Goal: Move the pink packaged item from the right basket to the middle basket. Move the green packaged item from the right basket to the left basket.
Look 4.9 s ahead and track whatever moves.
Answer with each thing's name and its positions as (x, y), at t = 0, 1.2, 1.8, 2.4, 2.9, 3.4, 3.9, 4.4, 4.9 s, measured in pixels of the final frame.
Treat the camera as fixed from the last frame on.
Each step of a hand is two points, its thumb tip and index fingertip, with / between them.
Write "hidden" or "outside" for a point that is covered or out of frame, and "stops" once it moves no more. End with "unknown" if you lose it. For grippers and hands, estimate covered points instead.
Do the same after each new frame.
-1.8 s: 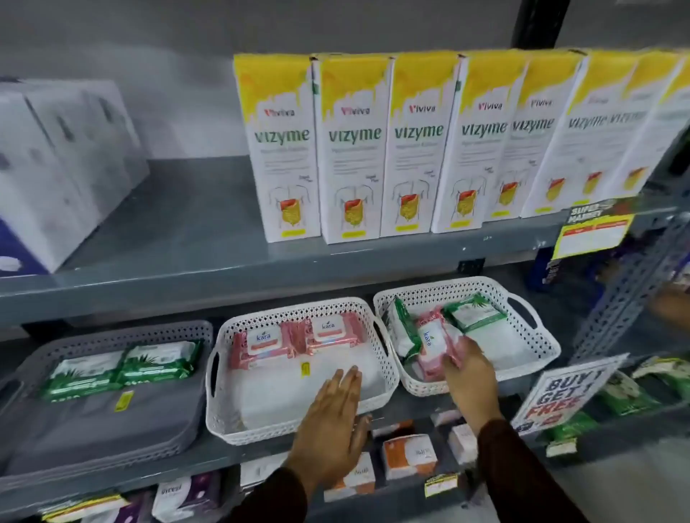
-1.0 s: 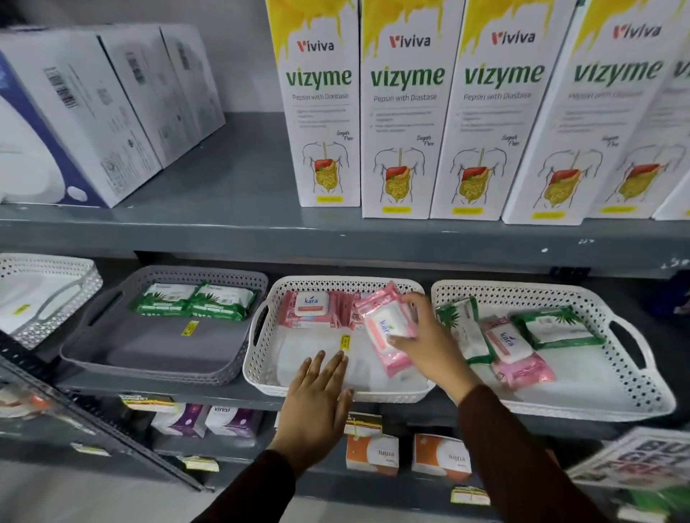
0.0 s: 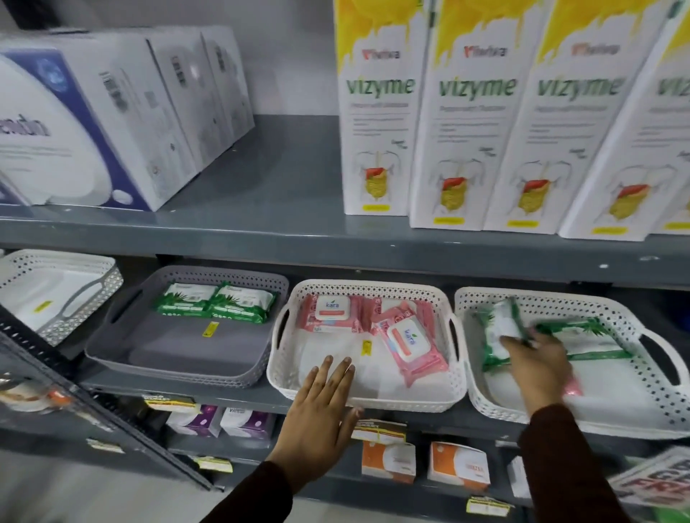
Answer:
green and white wipes pack: (501, 332) (202, 341) (218, 344) stops
pink Kara wipes pack: (570, 384) (570, 384) (506, 347) (478, 312) (336, 368) stops
green and white wipes pack: (583, 340) (583, 340) (583, 340) (583, 340) (583, 340) (561, 331) (499, 358) (504, 328) (236, 312)
left hand: (358, 407)/(351, 367) (202, 379)/(205, 347) (389, 409)/(384, 373) (323, 391)/(313, 359) (317, 395)/(303, 357) (420, 407)/(404, 372) (430, 407)/(414, 380) (378, 409)/(369, 364) (177, 382)/(162, 348)
right hand: (498, 339)/(512, 337) (231, 323)/(233, 308) (492, 374)/(523, 356) (472, 338)/(493, 313) (354, 374)/(344, 353) (536, 332)/(562, 322) (499, 387)/(503, 375) (484, 346)/(528, 332) (218, 344)/(223, 308)

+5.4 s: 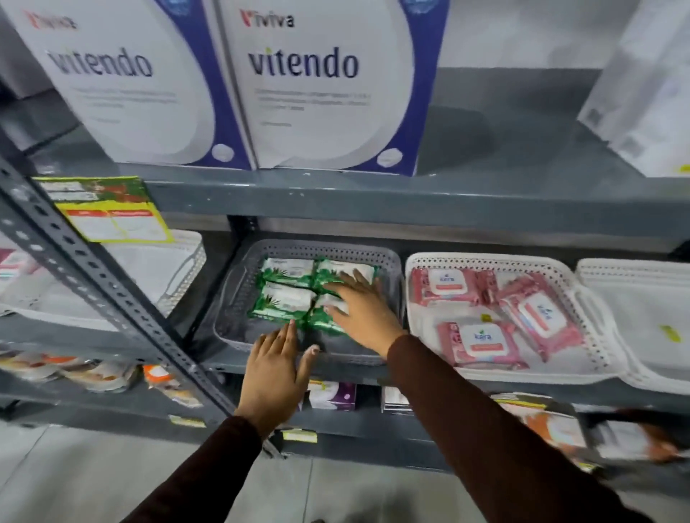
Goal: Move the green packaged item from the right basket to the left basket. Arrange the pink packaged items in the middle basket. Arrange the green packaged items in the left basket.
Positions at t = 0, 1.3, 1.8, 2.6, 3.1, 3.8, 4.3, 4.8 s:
pink Kara wipes pack: (541, 315) (544, 305) (531, 324) stops
green and white wipes pack: (332, 313) (366, 315) (366, 315) (348, 313) stops
pink Kara wipes pack: (480, 344) (479, 317) (469, 319) (456, 320) stops
green and white wipes pack: (284, 302) (284, 302) (284, 302) (284, 302) (295, 300) (301, 308) stops
left hand: (315, 345)/(292, 322) (486, 317)/(475, 296) (472, 322)/(468, 298) (333, 314)/(338, 301) (306, 304)/(312, 282) (294, 276)/(282, 255) (323, 305)/(295, 262) (314, 283)/(300, 258)
right hand: (327, 306)/(327, 284) (539, 303)/(539, 285) (541, 339)/(516, 303) (375, 328)/(349, 303) (359, 325)/(346, 290) (346, 289)/(360, 266) (338, 286)/(346, 267) (337, 284)/(342, 266)

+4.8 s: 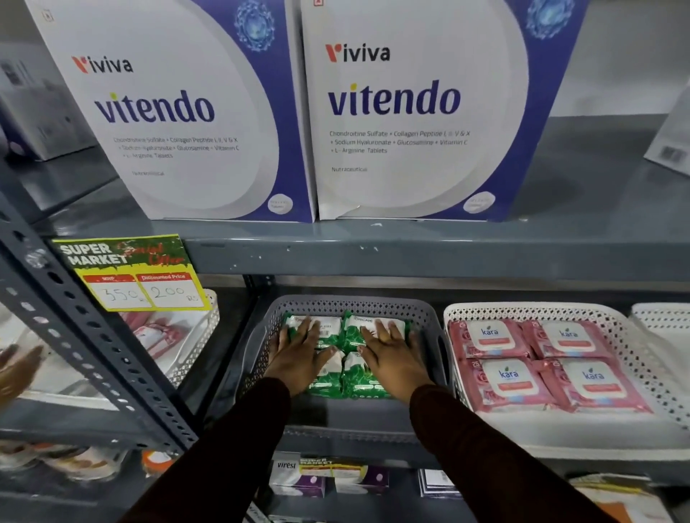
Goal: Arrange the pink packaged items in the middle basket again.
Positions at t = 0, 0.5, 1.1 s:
pink Kara wipes pack: (507, 383) (507, 383) (530, 384)
green and white wipes pack: (320, 372) (302, 371) (302, 371)
left hand: (336, 347)/(317, 318) (475, 344)/(463, 314) (533, 358)/(503, 322)
right hand: (362, 346)/(364, 325) (509, 334)/(496, 315) (576, 356)/(574, 327)

